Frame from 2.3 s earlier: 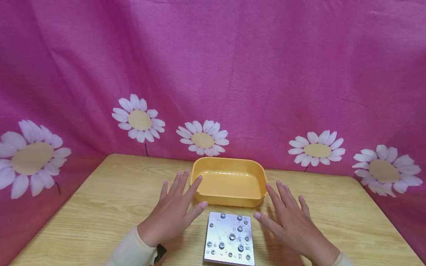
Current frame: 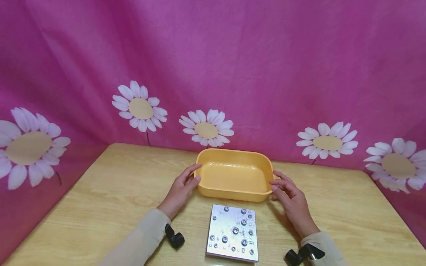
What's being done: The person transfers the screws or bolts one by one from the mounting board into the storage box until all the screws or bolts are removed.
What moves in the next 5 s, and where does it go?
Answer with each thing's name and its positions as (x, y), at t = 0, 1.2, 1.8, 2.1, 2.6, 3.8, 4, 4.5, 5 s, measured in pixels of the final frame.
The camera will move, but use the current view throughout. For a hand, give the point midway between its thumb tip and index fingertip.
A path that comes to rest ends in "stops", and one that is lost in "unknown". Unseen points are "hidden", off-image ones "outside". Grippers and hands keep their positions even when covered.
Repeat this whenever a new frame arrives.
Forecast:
right hand: (271, 181) (273, 190) (272, 189) (272, 186) (255, 205) (250, 215) (250, 215) (251, 214) (250, 210)

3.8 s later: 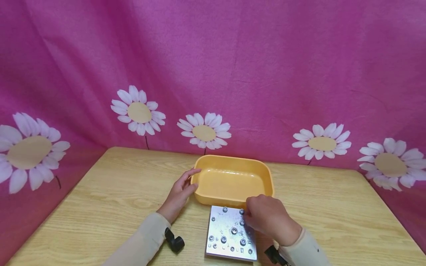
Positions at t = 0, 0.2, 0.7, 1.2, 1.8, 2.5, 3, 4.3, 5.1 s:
small metal screw: (247, 215) (247, 215) (247, 215) (247, 212) (248, 201) (250, 186) (247, 188) (244, 187) hidden
right hand: (248, 215) (248, 215) (249, 213) (248, 210) (249, 200) (252, 183) (249, 181) (250, 180) (257, 186)

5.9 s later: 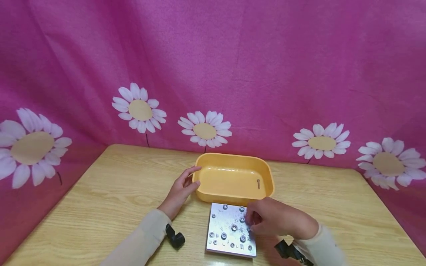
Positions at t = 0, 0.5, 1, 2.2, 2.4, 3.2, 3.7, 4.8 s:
small metal screw: (249, 229) (249, 229) (249, 229) (249, 229) (249, 229) (247, 225) (248, 224) (247, 215)
right hand: (249, 222) (247, 227) (248, 227) (247, 227) (247, 225) (246, 221) (246, 219) (249, 209)

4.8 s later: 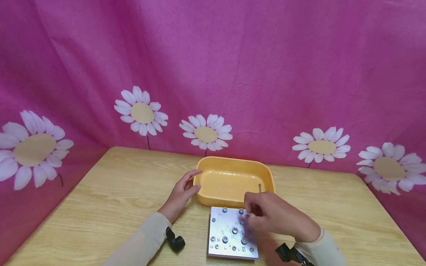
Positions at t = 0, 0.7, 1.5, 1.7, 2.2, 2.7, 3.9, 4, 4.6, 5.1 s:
small metal screw: (248, 216) (248, 185) (245, 184) (245, 184) (244, 185) (255, 180) stops
right hand: (250, 212) (250, 182) (246, 182) (244, 182) (242, 183) (243, 180) (254, 214) (253, 224) (249, 248) (248, 250)

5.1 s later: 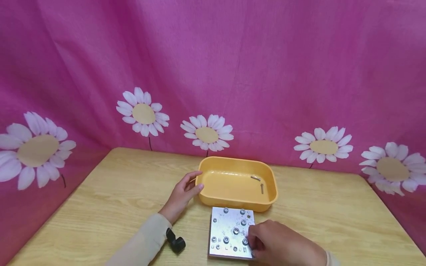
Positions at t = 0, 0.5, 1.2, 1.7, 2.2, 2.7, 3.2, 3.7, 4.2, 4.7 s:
small metal screw: (253, 250) (253, 250) (253, 249) (252, 242) (256, 215) (248, 190) (244, 184) (244, 182) (260, 186) (260, 186)
right hand: (249, 250) (250, 250) (247, 248) (250, 239) (259, 212) (249, 187) (244, 183) (242, 182) (245, 181) (247, 200)

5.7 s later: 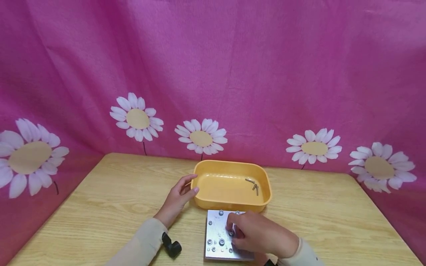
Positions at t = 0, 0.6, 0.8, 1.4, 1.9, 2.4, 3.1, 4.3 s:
large metal bolt: (232, 233) (232, 233) (231, 233) (231, 233) (231, 231) (231, 229) (230, 225) (232, 209)
right hand: (230, 234) (231, 232) (231, 232) (230, 232) (230, 231) (231, 228) (231, 225) (234, 207)

